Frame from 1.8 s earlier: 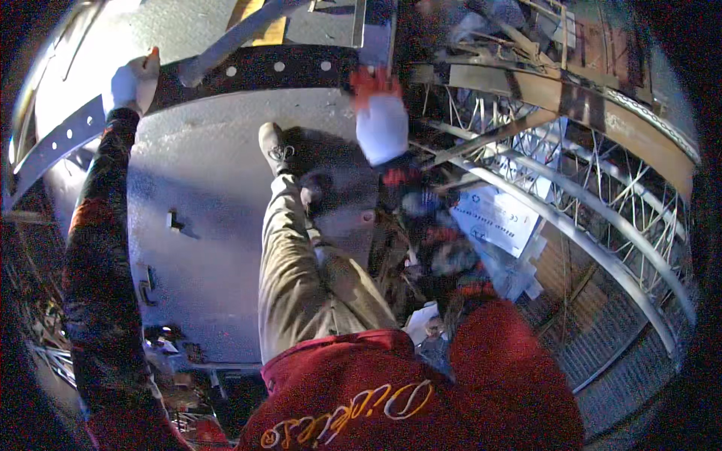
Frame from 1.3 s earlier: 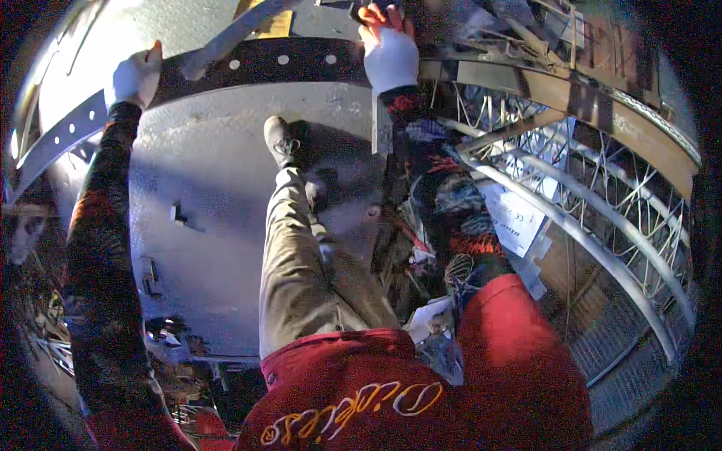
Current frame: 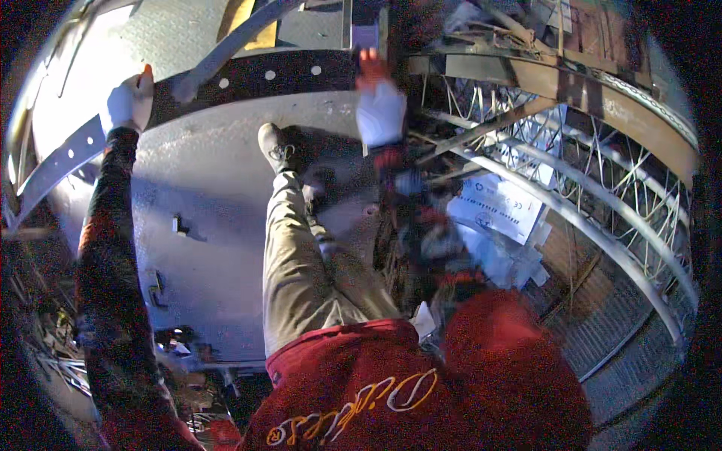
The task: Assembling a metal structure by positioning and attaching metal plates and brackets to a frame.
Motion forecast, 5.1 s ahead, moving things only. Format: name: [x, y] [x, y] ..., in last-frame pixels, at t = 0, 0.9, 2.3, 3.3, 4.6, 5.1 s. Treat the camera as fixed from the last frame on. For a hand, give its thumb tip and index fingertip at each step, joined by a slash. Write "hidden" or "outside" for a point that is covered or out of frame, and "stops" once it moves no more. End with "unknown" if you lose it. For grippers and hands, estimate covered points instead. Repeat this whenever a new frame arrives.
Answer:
folded dark sandpaper with tan backing: [368, 60] [366, 56] [364, 60] [355, 36] [371, 17] [372, 52]
left hand: [164, 54]/[158, 70] [155, 61]/[152, 74] [155, 59]/[152, 68] [125, 82]/[130, 112] [123, 109]/[122, 136] unknown
right hand: [377, 71]/[381, 51] [375, 65]/[382, 67] [352, 73]/[353, 53] [360, 54]/[361, 33] [353, 42]/[354, 24] [370, 60]/[371, 40]

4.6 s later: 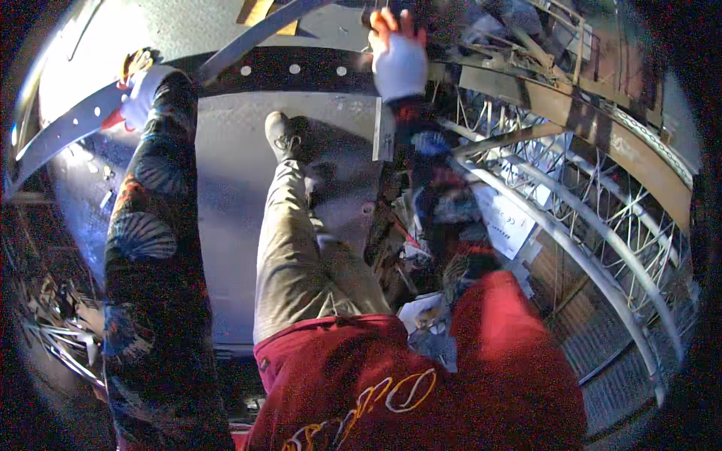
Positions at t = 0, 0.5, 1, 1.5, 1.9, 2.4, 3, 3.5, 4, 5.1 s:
folded dark sandpaper with tan backing: [386, 21] [382, 57] [377, 82] [392, 33] [394, 33] [390, 13] [389, 67] [376, 155] [411, 101] [377, 130]
right hand: [364, 45]/[367, 27] [379, 65]/[382, 45] [366, 82]/[372, 56] [381, 49]/[389, 29] [379, 44]/[386, 32] [384, 36]/[388, 24] [375, 80]/[382, 52] [383, 152]/[386, 146] [430, 111]/[425, 103] [391, 130]/[386, 117]

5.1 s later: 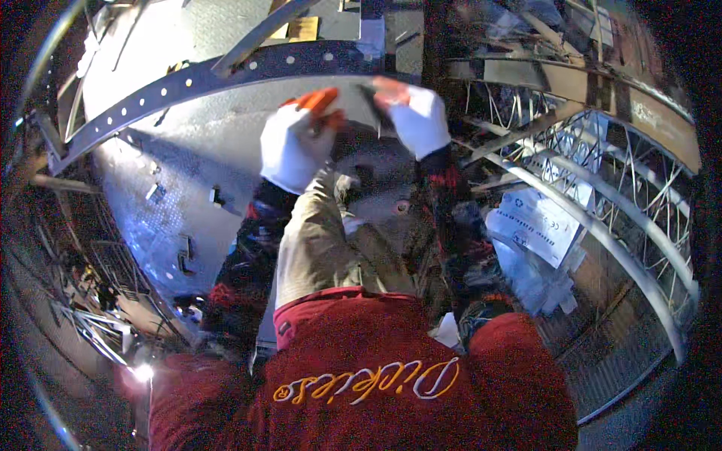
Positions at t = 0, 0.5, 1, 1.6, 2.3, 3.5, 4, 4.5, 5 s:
folded dark sandpaper with tan backing: [372, 101] [385, 61] [397, 50] [380, 52] [376, 23] [400, 4] [383, 48] [399, 55] [383, 5]
left hand: [335, 124]/[335, 105] [158, 85]/[165, 87] [233, 63]/[227, 54] [214, 72]/[207, 60] [208, 76]/[203, 63] [216, 73]/[209, 61] [207, 63]/[195, 61] [222, 50]/[212, 51] [198, 57]/[185, 59]
right hand: [383, 100]/[380, 90] [370, 71]/[371, 46] [385, 64]/[385, 47] [373, 59]/[370, 43] [372, 48]/[372, 38] [390, 20]/[391, 10] [371, 66]/[368, 42] [388, 69]/[381, 51] [370, 26]/[371, 12]

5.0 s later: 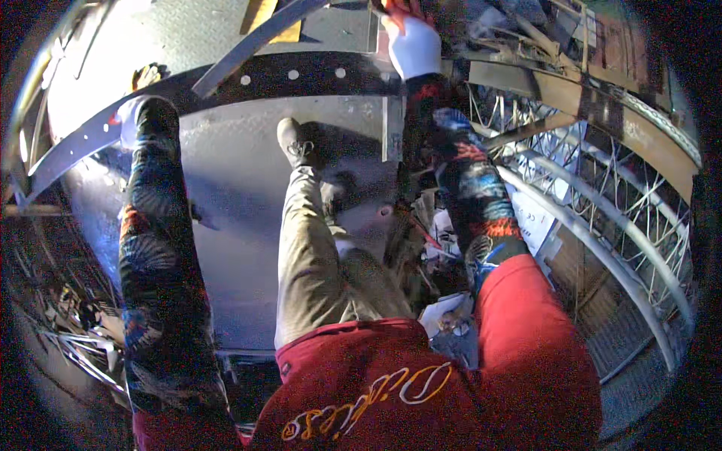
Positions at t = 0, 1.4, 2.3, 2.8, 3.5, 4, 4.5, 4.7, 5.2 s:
folded dark sandpaper with tan backing: [395, 9] [430, 131] [415, 166] [381, 139] [362, 136] [375, 82] [381, 50] [401, 71] [407, 17]
left hand: [168, 61]/[153, 63] [128, 132]/[138, 125] [370, 170]/[395, 150] [332, 140]/[335, 131] [321, 145]/[315, 132] [303, 130]/[294, 119] [112, 100]/[111, 126] [117, 88]/[113, 120] [113, 86]/[109, 119]
right hand: [377, 32]/[380, 16] [410, 133]/[404, 127] [449, 143]/[418, 152] [395, 139]/[382, 124] [400, 146]/[387, 145] [399, 98]/[395, 82] [365, 77]/[367, 44] [371, 82]/[380, 54] [382, 45]/[388, 25]

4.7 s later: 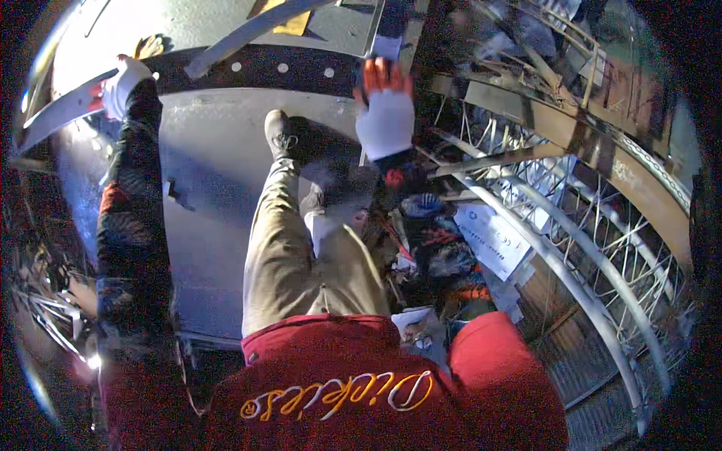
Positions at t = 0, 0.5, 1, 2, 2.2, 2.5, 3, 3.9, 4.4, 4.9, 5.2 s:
folded dark sandpaper with tan backing: [380, 74] [397, 21] [380, 59] [378, 53] [378, 47] [368, 74] [396, 21] [387, 44] [395, 16] [377, 72] [377, 74]
left hand: [105, 60]/[97, 92] [102, 57]/[94, 90] [108, 54]/[92, 92] [107, 58]/[94, 93] [110, 54]/[98, 86] [98, 62]/[92, 95] [109, 47]/[103, 77] stops
right hand: [348, 83]/[362, 56] [366, 47]/[375, 27] [361, 67]/[369, 45] [384, 68]/[387, 64] [382, 49]/[388, 40] [341, 86]/[346, 60] [366, 48]/[376, 22] [387, 61]/[386, 31] [382, 44]/[383, 14] [375, 81]/[367, 52] [372, 83]/[363, 54]

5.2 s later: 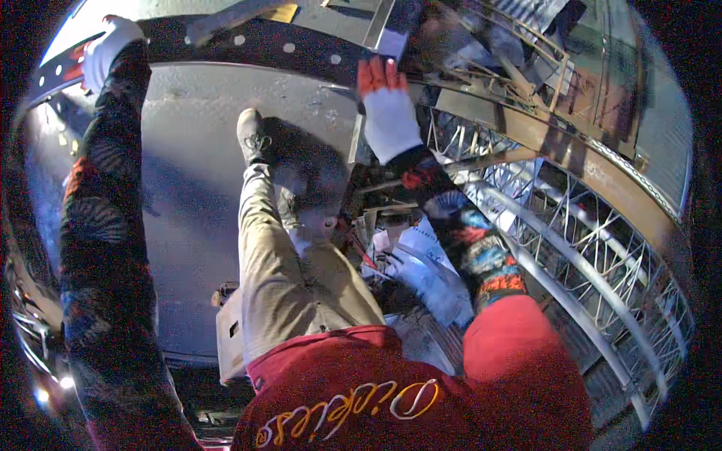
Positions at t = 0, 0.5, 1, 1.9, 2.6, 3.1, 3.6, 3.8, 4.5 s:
folded dark sandpaper with tan backing: [378, 73] [391, 26] [379, 77] [372, 50] outside [444, 15] [372, 92] [285, 121] [244, 71]
left hand: [103, 21]/[91, 50] [102, 19]/[85, 51] [104, 18]/[93, 52] [100, 21]/[85, 62] [100, 27]/[64, 71] [101, 19]/[73, 61] [123, 63]/[126, 33] [250, 119]/[248, 94] [176, 93]/[176, 85]
right hand: [371, 83]/[367, 52] [379, 55]/[371, 26] [379, 94]/[369, 63] [359, 81]/[355, 47] outside/[411, 4] [437, 18]/[437, 15] [371, 87]/[369, 89] [286, 118]/[289, 106] [289, 41]/[304, 18]

